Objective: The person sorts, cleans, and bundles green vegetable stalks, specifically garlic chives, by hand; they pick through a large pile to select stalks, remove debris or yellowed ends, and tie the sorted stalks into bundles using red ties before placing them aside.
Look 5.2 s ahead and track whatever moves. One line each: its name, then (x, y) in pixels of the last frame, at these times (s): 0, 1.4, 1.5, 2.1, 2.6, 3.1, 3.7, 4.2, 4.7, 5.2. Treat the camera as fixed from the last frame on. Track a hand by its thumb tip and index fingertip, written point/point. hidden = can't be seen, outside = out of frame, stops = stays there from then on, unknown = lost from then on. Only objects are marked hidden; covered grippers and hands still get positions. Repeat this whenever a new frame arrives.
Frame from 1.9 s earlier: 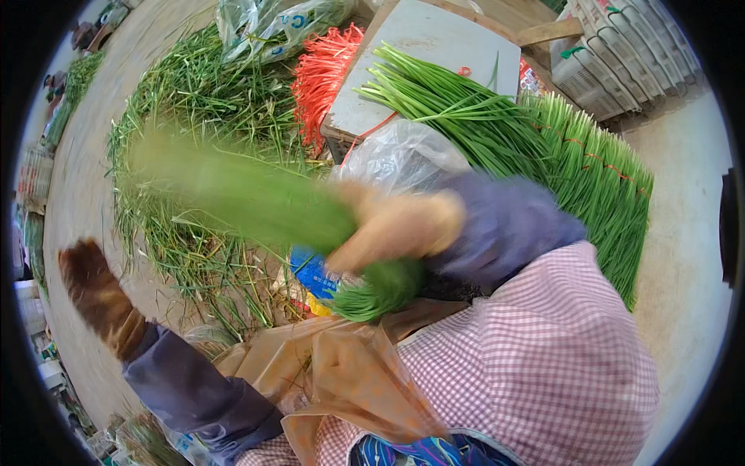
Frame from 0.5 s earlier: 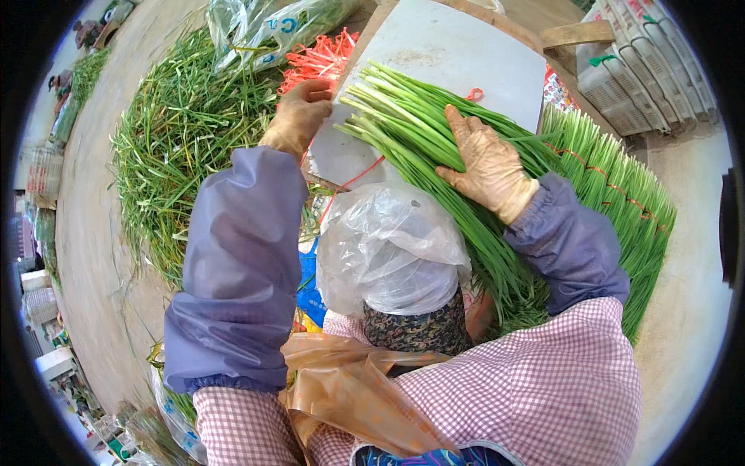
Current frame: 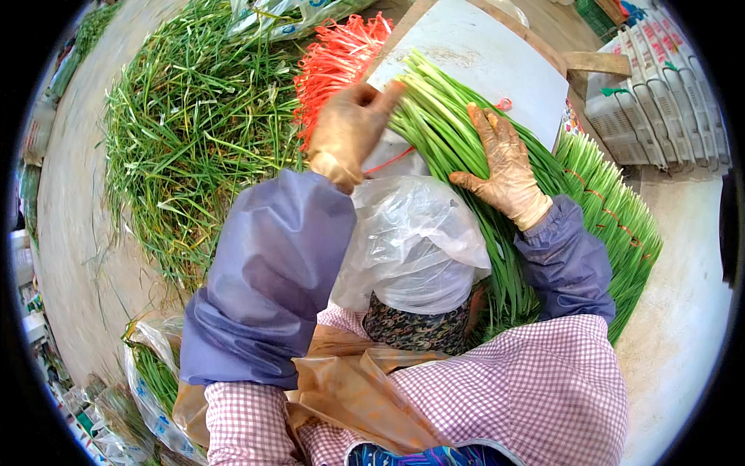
bunch of cleaned garlic chives: (475, 151) hidden hidden hidden hidden hidden hidden hidden (485, 130) (485, 130)
bunch of garlic chives with withered leaves: hidden (210, 442) (210, 442) (231, 435) (234, 450) (251, 460) (181, 444) (80, 394) (232, 417) (241, 393)
left hand: (394, 83)/(376, 97) outside outside (297, 450)/(295, 447) (286, 446)/(287, 442) outside outside outside outside/(218, 442) (232, 372)/(246, 370)
right hand: (455, 178)/(474, 106) outside outside (266, 457)/outside outside outside outside unknown

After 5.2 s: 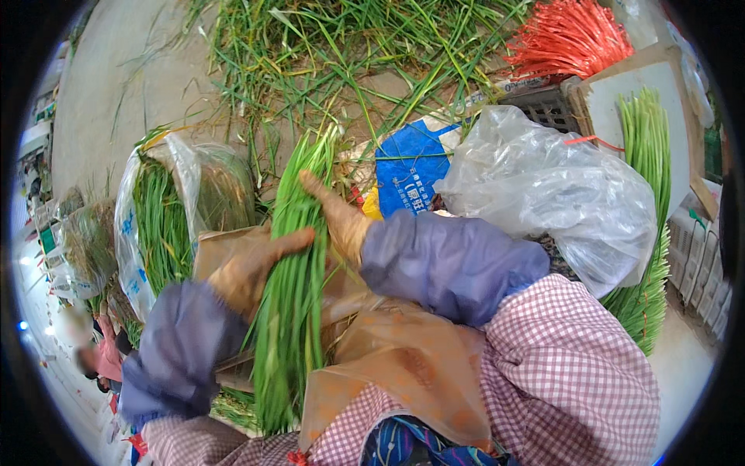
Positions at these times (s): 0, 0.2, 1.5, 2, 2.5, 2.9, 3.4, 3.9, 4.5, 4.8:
bunch of garlic chives with withered leaves: (291, 268) (317, 236) (192, 51) (293, 290) (292, 295) (281, 297) stops
left hand: (309, 237)/(321, 241) (328, 202)/(337, 217) (140, 167)/(131, 115) (293, 395)/(211, 363) (306, 342)/(317, 293) (305, 340)/(301, 299) (309, 340)/(301, 299) (317, 334)/(303, 291) (313, 337)/(301, 292) (304, 342)/(305, 295)
right hand: (307, 172)/(287, 190) (309, 164)/(309, 174) (316, 126)/(284, 150) (233, 169)/(203, 198) (371, 116)/(352, 119) (318, 224)/(310, 220) outside (291, 219)/(273, 205) outside (262, 173)/(261, 177)

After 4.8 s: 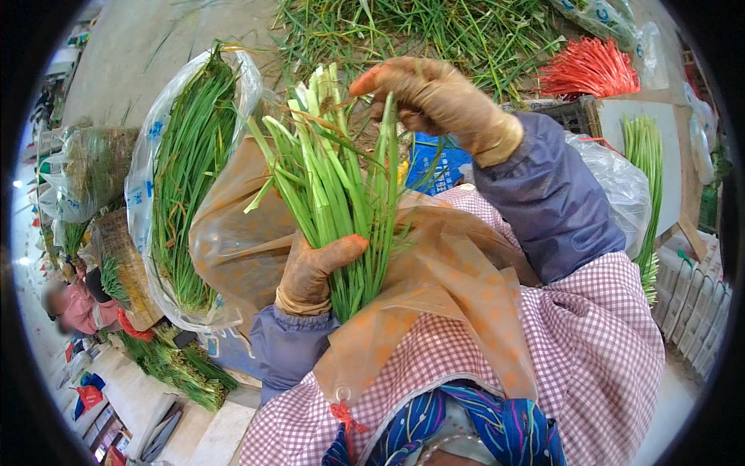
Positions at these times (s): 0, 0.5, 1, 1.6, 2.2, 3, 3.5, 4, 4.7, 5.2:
bunch of garlic chives with withered leaves: (338, 200) (335, 203) (328, 216) (326, 208) (306, 222) (320, 205) (317, 202) (323, 209) (336, 208) (339, 223)
handful of sorted garlic chive stalks: hidden (383, 163) (371, 128) (461, 18) hidden hidden (419, 134) (409, 152) (418, 158) (439, 177)
left hand: (357, 243)/(360, 206) (341, 247)/(352, 201) (339, 252)/(344, 199) (327, 217)/(340, 179) (298, 213)/(311, 172) (302, 230)/(322, 170) (297, 219)/(317, 159) (311, 219)/(325, 162) (332, 205)/(329, 147) (320, 162)/(341, 152)
right hand: (388, 67)/(367, 81) (392, 78)/(371, 104) (359, 126)/(350, 91) (435, 21)/(434, 11) (427, 131)/(427, 125) outside (451, 16)/(434, 32) (352, 138)/(350, 138) (347, 105)/(345, 108) (404, 138)/(377, 128)

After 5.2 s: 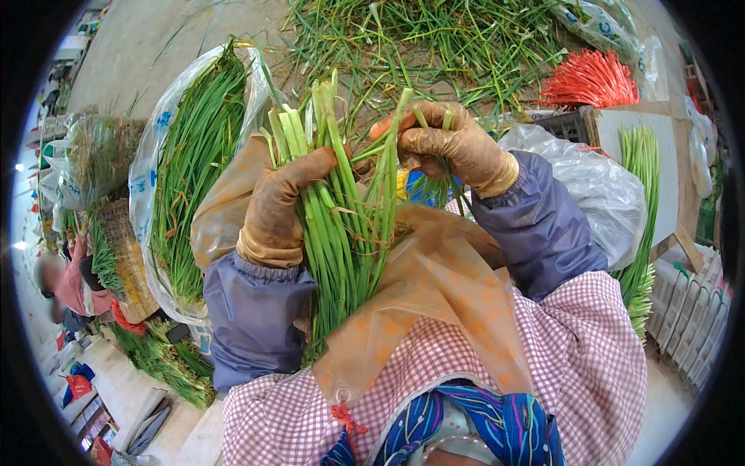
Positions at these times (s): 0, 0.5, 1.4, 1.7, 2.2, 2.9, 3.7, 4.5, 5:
handful of sorted garlic chive stalks: (438, 175) (436, 171) (436, 160) (469, 87) (411, 172) (423, 161) (408, 164) (450, 115) (407, 169)
left hand: (325, 156)/(345, 149) (332, 153)/(362, 151) (344, 162)/(363, 161) (332, 162)/(348, 158) (338, 153)/(348, 144) (333, 149)/(352, 149) (334, 148)/(342, 140) (326, 147)/(340, 133) (328, 156)/(343, 140)
right hand: (405, 136)/(380, 127) (392, 142)/(381, 141) (394, 86)/(386, 97) outside/(493, 3) (358, 128)/(361, 128) (381, 77)/(371, 90) (351, 124)/(356, 124) (493, 9)/(481, 18) (360, 116)/(361, 117)

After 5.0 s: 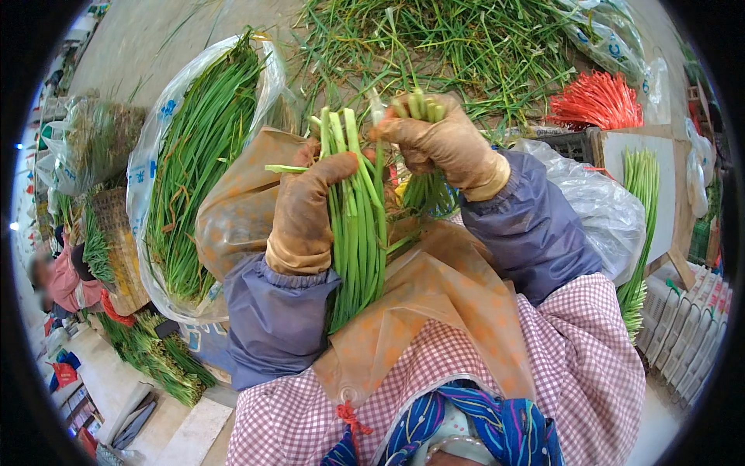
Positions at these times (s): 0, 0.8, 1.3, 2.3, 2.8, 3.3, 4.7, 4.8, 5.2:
bunch of garlic chives with withered leaves: (355, 216) (357, 228) (362, 227) (367, 229) (360, 224) (349, 228) (361, 229) stops
handful of sorted garlic chive stalks: (427, 181) (432, 187) (440, 200) (484, 168) (454, 155) (441, 175) (437, 163) (427, 168) (488, 115)
left hand: (349, 161)/(363, 145) (350, 154)/(346, 142) (371, 172)/(368, 157) (380, 175)/(377, 167) (368, 164)/(378, 160) (356, 154)/(368, 141) (381, 164)/(375, 136) (386, 164)/(385, 145) (370, 159)/(375, 141)
right hand: (385, 123)/(385, 124) (385, 132)/(395, 140) (388, 166)/(393, 166) (458, 105)/(453, 91) (479, 64)/(458, 77) (438, 78)/(434, 88) (380, 107)/(378, 102) (349, 122)/(349, 119) (517, 10)/(513, 12)

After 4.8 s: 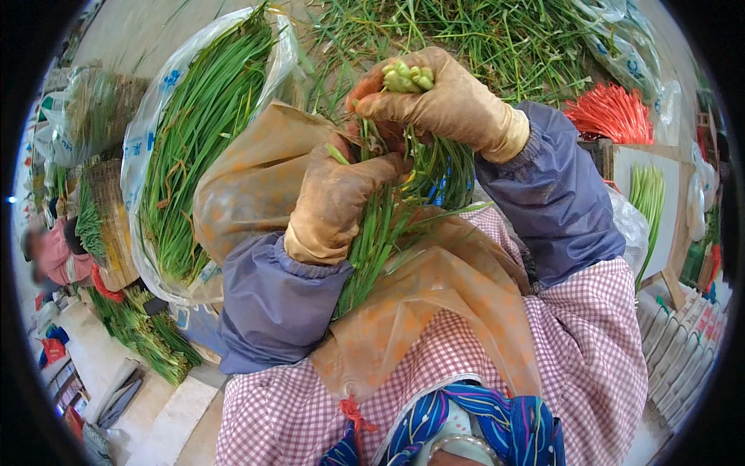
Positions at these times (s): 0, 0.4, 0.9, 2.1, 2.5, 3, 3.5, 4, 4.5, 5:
bunch of garlic chives with withered leaves: (372, 221) (370, 225) (362, 241) (344, 253) (344, 253) (344, 253) (344, 253) (344, 253) (344, 253) (340, 234)
handful of sorted garlic chive stalks: (445, 161) (504, 113) (565, 132) (541, 166) (532, 168) (538, 164) (513, 166) (521, 169) (530, 162) (446, 166)
left hand: (401, 153)/(401, 133) (384, 146)/(389, 127) (319, 98)/(349, 91) (458, 83)/(458, 65) (490, 107)/(487, 101) (484, 112)/(478, 116) (486, 91)/(477, 85) (522, 98)/(496, 82) outside (339, 162)/(330, 146)
right hand: (367, 105)/(366, 101) (546, 13)/(541, 13) (588, 53)/(579, 52) (537, 88)/(524, 88) (514, 93)/(509, 98) (514, 103)/(518, 101) (506, 85)/(503, 85) (520, 85)/(520, 90) (511, 93)/(512, 89) (378, 116)/(375, 118)

